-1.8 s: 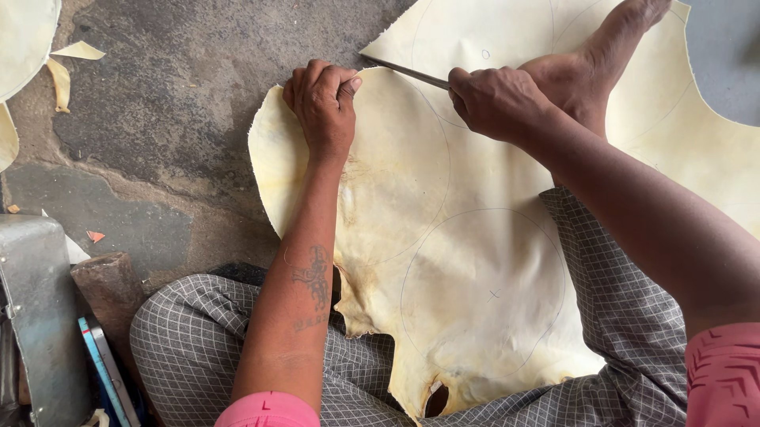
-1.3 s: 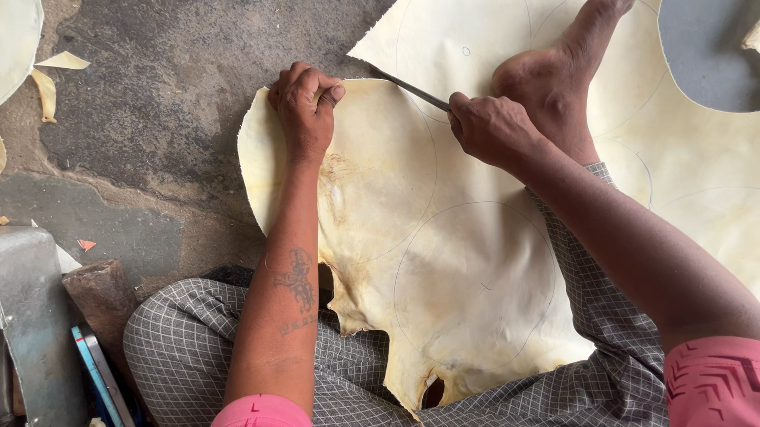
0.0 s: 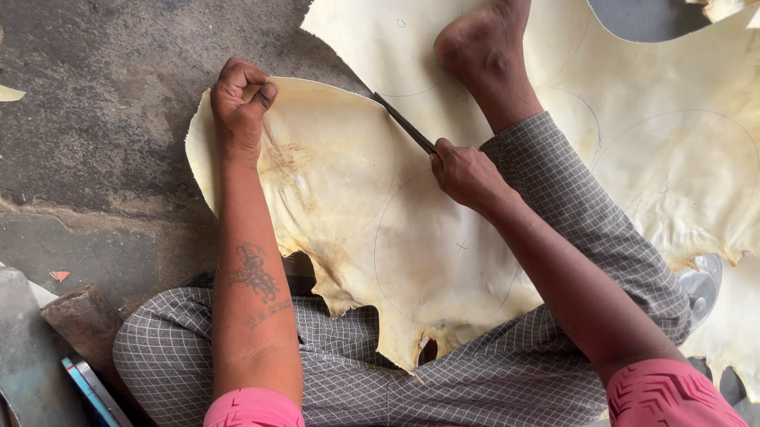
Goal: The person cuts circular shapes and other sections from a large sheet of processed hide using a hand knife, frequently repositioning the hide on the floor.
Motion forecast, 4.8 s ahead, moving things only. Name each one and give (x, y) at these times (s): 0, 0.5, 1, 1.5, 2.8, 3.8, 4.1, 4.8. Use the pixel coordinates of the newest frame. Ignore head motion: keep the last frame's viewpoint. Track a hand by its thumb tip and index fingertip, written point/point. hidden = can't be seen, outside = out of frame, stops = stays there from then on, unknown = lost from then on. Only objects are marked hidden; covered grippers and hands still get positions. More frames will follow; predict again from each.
long dark metal shears: (416, 134) (417, 171) (410, 171) (409, 166) (418, 225) (387, 228) (391, 242) (600, 312)
yellowish ragged-edged hide piece: hidden hidden hidden hidden hidden (296, 203) (294, 207) (264, 176)
left hand: (282, 85)/(267, 90) (286, 78)/(279, 85) (353, 138)/(354, 104) (364, 116)/(364, 124) (352, 119)/(352, 102) (253, 127)/(256, 126) (309, 158)/(285, 124) (286, 141)/(281, 112)
right hand: (432, 156)/(444, 163) (425, 192)/(434, 198) (419, 192)/(428, 199) (419, 187)/(426, 193) (408, 258)/(426, 261) (411, 241)/(398, 231) (393, 278)/(402, 240) (597, 330)/(597, 328)

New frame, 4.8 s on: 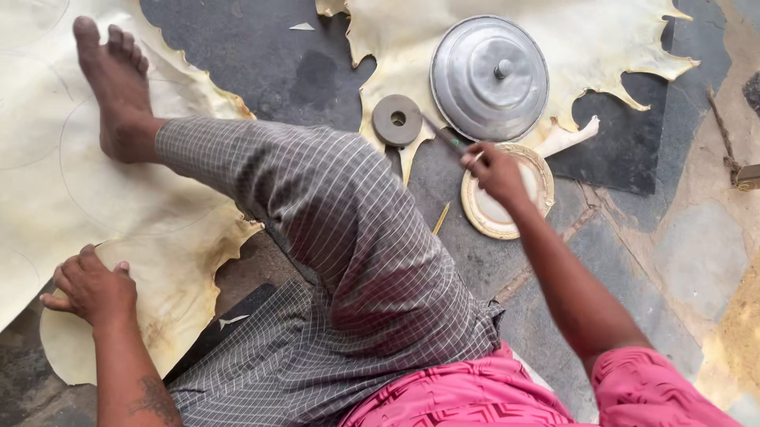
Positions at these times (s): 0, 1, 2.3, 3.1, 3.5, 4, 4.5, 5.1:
long dark metal shears: (455, 142) (417, 144) (102, 256) (135, 240) (151, 237) (164, 235) (199, 237) (209, 242)
yellowish ragged-edged hide piece: (137, 302) (135, 309) outside outside outside outside outside (32, 387)
left hand: (125, 266)/(92, 256) (113, 275)/(74, 263) (71, 276)/(76, 275) (65, 275)/(73, 276) (79, 276)/(82, 278) (95, 277)/(96, 280) (106, 286)/(100, 291) (181, 263)/(161, 252)
right hand: (462, 160)/(469, 155) (426, 155)/(435, 159) (127, 253)/(134, 241) (161, 239)/(170, 228) (180, 236)/(189, 227) (189, 235)/(201, 230) (222, 241)/(235, 235) (232, 248)/(244, 242)

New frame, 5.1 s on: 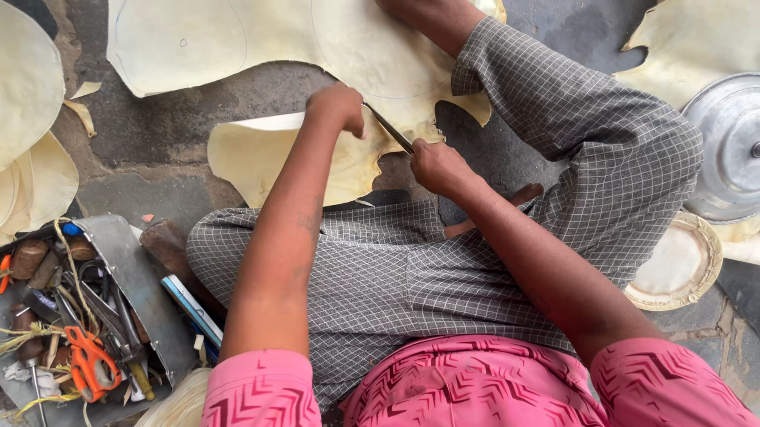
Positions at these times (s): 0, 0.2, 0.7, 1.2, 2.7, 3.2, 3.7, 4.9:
long dark metal shears: (399, 138) (398, 133) (408, 168) (408, 164) (454, 135) (510, 150) (513, 182) (285, 31)
large hide sheet marked with circles: (321, 33) (321, 33) (321, 33) (321, 33) (321, 33) outside (385, 3) outside
yellowish ragged-edged hide piece: (291, 157) (299, 155) (311, 188) (320, 207) outside outside outside hidden
left hand: (360, 137)/(350, 117) (351, 115)/(354, 118) (360, 151)/(362, 154) (372, 177)/(372, 181) outside (409, 125)/(386, 126) (446, 183)/(438, 170) (225, 51)/(205, 49)
right hand: (414, 156)/(423, 158) (411, 149)/(418, 153) (419, 186)/(427, 188) (425, 178)/(428, 180) (436, 164)/(446, 161) (476, 181)/(485, 176) (476, 230)/(484, 215) (309, 47)/(320, 41)

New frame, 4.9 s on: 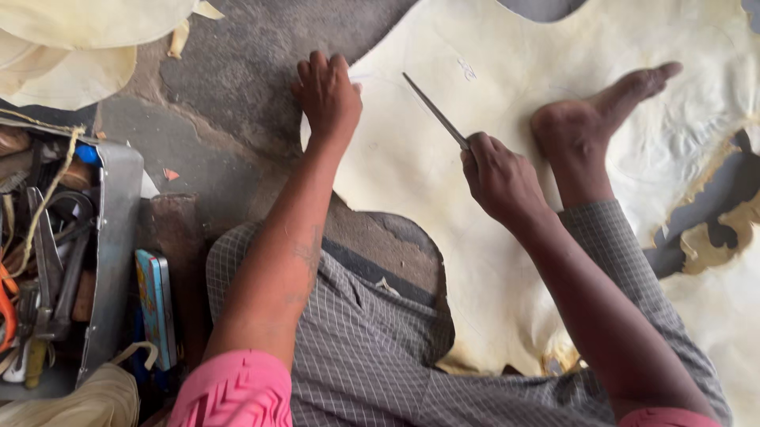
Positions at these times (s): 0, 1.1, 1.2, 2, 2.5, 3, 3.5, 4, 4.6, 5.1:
long dark metal shears: (451, 128) (403, 69) (408, 72) (442, 97) (441, 105) (449, 114) (454, 129) (459, 142) (455, 152) (443, 173)
large hide sheet marked with circles: (511, 130) (495, 137) (497, 138) (514, 161) (515, 168) (532, 192) stops
left hand: (356, 84)/(341, 71) (349, 81)/(344, 83) (350, 82)/(343, 84) (355, 93)/(343, 93) (383, 84)/(376, 84) (380, 84)/(377, 88) (376, 85)/(376, 91) (379, 86)/(375, 91) (378, 87)/(370, 84) (377, 85)/(368, 84)
right hand: (464, 155)/(474, 155) (427, 79)/(438, 77) (431, 81)/(442, 80) (465, 112)/(471, 114) (462, 118)/(468, 119) (468, 130)/(476, 131) (470, 146)/(481, 149) (473, 162)/(484, 167) (464, 171)/(472, 179) (446, 195)/(451, 204)

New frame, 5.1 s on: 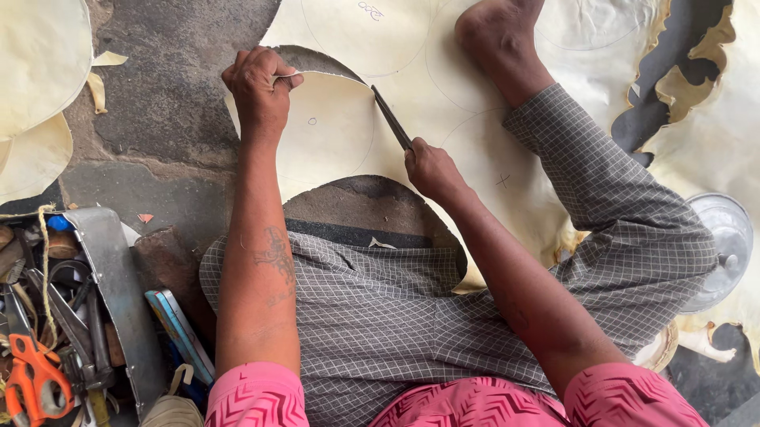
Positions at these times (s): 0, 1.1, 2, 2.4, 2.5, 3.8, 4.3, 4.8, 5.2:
long dark metal shears: (398, 130) (391, 135) (371, 202) (378, 218) (411, 218) (358, 98) (335, 82) (324, 101) (305, 99)
large hide sheet marked with circles: (475, 107) (475, 107) (475, 107) (475, 107) (475, 107) (534, 32) (513, 40) (525, 27) (501, 34)
small round pale hide piece: (313, 125) (313, 117) (308, 112) (294, 82) (298, 67) hidden hidden hidden hidden
left hand: (299, 70)/(289, 74) (294, 65)/(277, 66) (247, 52)/(238, 59) (228, 63)/(131, 50) (275, 111)/(223, 115) (319, 86)/(312, 82) (317, 86)/(310, 84) (298, 101)/(292, 97) (278, 111)/(274, 107)
right hand: (407, 152)/(416, 157) (396, 155)/(404, 163) (376, 218)/(378, 224) (387, 235)/(395, 242) (417, 236)/(419, 247) (367, 118)/(378, 114) (345, 95)/(355, 91) (343, 132)/(344, 124) (321, 128)/(324, 121)

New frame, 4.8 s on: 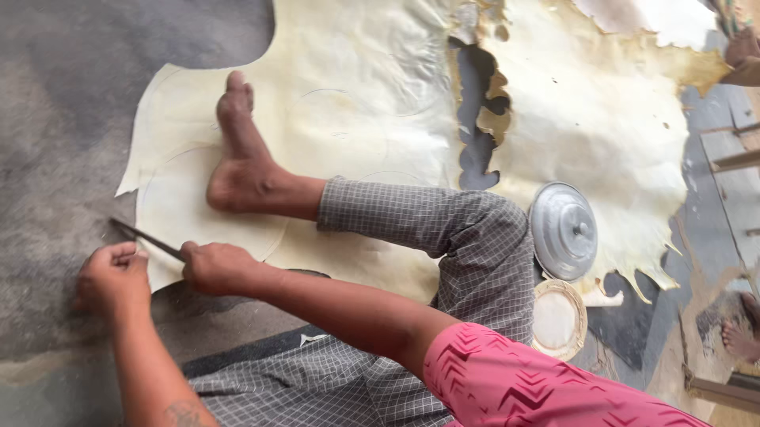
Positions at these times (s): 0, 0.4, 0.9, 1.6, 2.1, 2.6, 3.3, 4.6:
long dark metal shears: (166, 248) (139, 254) (170, 240) (176, 243) (185, 252) (283, 319) (379, 310) (484, 294)
large hide sheet marked with circles: (321, 136) (308, 146) (334, 138) (343, 159) (343, 159) (343, 159) (343, 159) (353, 192)
small round pale hide piece: hidden hidden hidden hidden hidden hidden (130, 223) outside
small triangular hide scrap: hidden hidden hidden (162, 258) (157, 258) (114, 265) hidden (135, 166)
left hand: (142, 258)/(134, 256) (122, 275)/(115, 273) (132, 243)/(129, 243) (146, 236)/(140, 236) (145, 239)/(140, 240) (109, 268)/(96, 258) (131, 305)/(117, 292) (318, 299)/(322, 300)
right hand: (195, 268)/(196, 260) (165, 273)/(170, 266) (191, 252)/(195, 246) (201, 260)/(214, 254) (212, 272)/(221, 265) (305, 334)/(313, 327) (384, 325)/(387, 334) (487, 317)/(477, 323)

